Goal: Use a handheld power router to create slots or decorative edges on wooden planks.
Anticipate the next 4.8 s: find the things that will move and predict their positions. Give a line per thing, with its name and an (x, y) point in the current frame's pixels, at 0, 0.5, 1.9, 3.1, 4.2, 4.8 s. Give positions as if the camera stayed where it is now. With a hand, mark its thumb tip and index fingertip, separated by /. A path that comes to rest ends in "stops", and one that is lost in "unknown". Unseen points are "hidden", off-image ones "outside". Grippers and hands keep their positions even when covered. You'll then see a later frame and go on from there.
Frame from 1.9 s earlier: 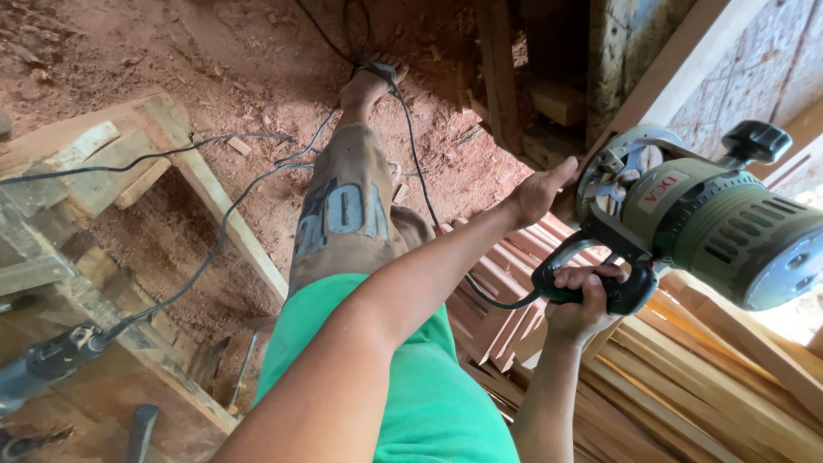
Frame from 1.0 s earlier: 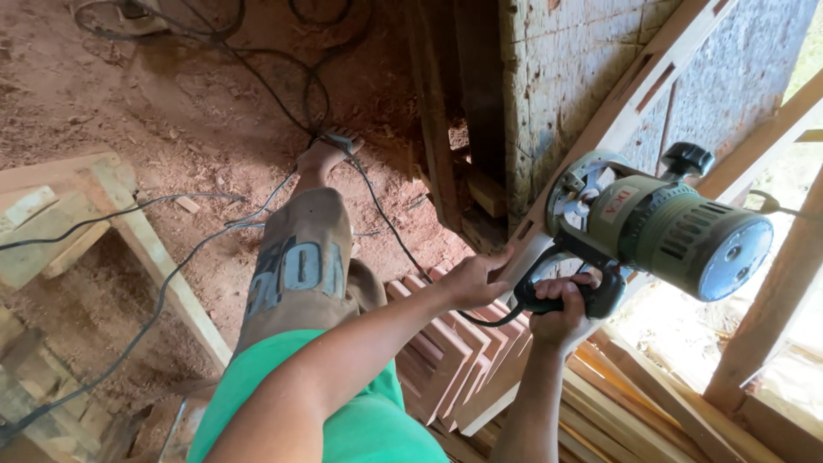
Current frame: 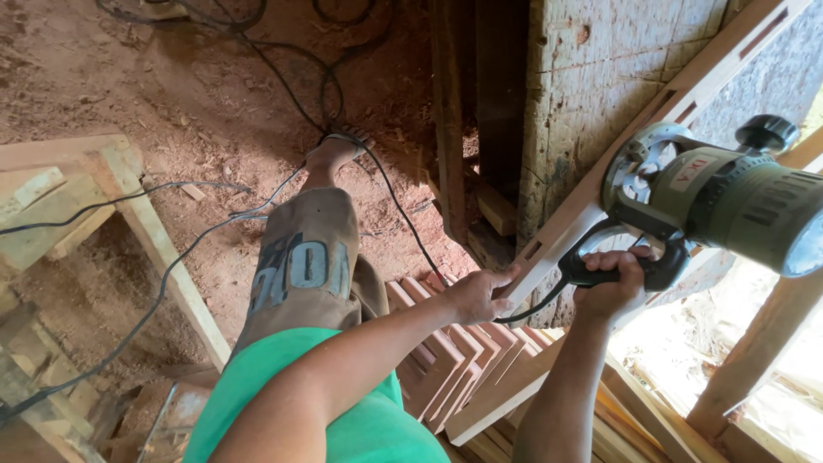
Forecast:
green power router: (714, 197) (724, 191) (645, 262) (585, 300) (580, 289) (580, 290)
bent slotted wooden plank: (701, 77) (703, 81) (706, 90) (704, 41) (756, 63) (706, 69)
left hand: (516, 307)/(523, 276) (517, 309)/(525, 276) (515, 266)/(514, 258) (524, 201)/(518, 199) (514, 246)/(502, 216) (469, 209)/(463, 175)
right hand: (634, 258)/(641, 251) (643, 250)/(650, 245) (552, 301)/(565, 295) (515, 347)/(529, 334) (521, 319)/(524, 315) (522, 320)/(523, 316)

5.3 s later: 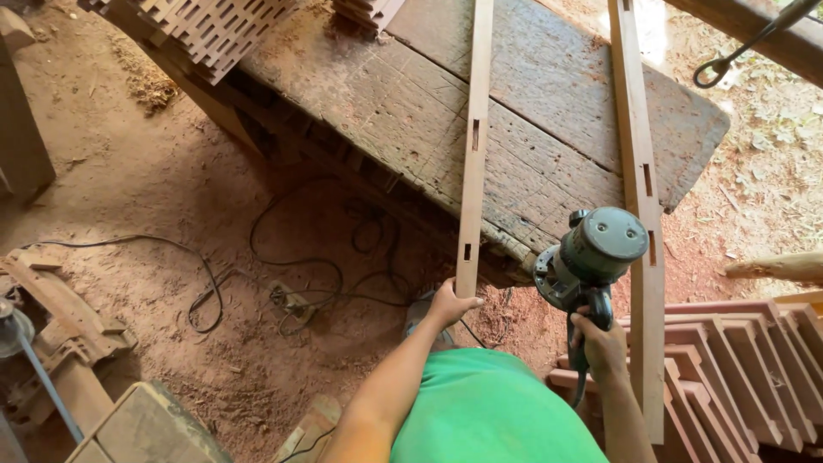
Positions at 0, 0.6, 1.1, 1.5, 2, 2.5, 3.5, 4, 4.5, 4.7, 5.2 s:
bent slotted wooden plank: (478, 109) (476, 106) (478, 103) (474, 108) (477, 110) (472, 113) (457, 123) stops
left hand: (479, 303)/(459, 281) (479, 302)/(460, 289) (478, 304)/(456, 286) (473, 299)/(458, 280) (472, 302)/(454, 278) (465, 305)/(451, 282) (448, 320)/(438, 300) stops

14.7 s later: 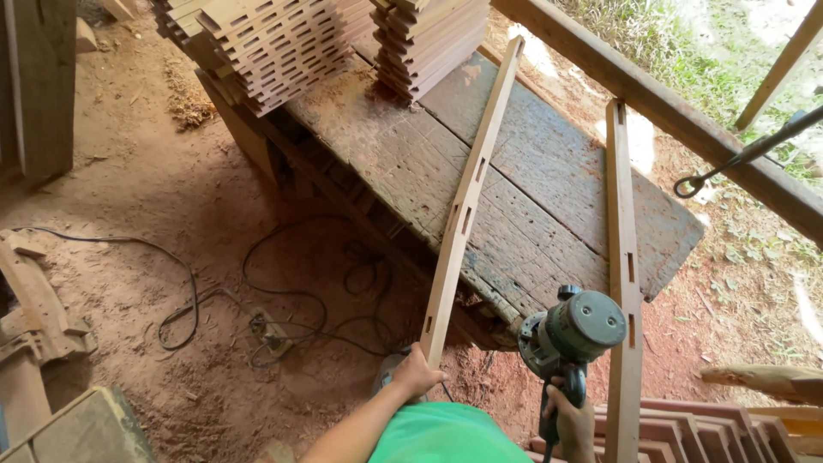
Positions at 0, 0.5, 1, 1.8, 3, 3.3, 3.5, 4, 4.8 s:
green power router: (574, 333) (575, 336) (578, 340) (577, 340) (588, 340) stops
bent slotted wooden plank: (469, 193) (470, 194) (478, 198) stops
left hand: (447, 377)/(422, 353) (445, 374)/(423, 353) (448, 374)/(425, 355) (446, 380)/(426, 358) (443, 380)/(439, 356) stops

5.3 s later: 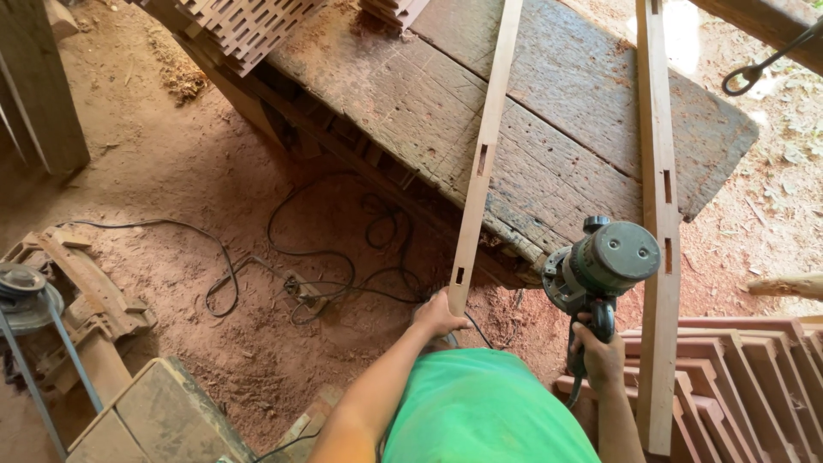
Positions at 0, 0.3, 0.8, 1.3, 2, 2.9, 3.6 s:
green power router: (602, 266) (602, 266) (602, 265) (602, 265) (597, 265) (586, 270) (582, 266)
left hand: (469, 327)/(447, 290) (470, 326)/(446, 290) (469, 326)/(446, 288) (468, 325)/(447, 289) (466, 322)/(448, 293) (469, 284)/(453, 256) (466, 285)/(452, 247)
right hand: (579, 328)/(580, 318) (578, 328)/(579, 319) (577, 329)/(579, 318) (576, 328)/(578, 319) (573, 328)/(574, 317) (562, 328)/(565, 318) (559, 325)/(560, 315)

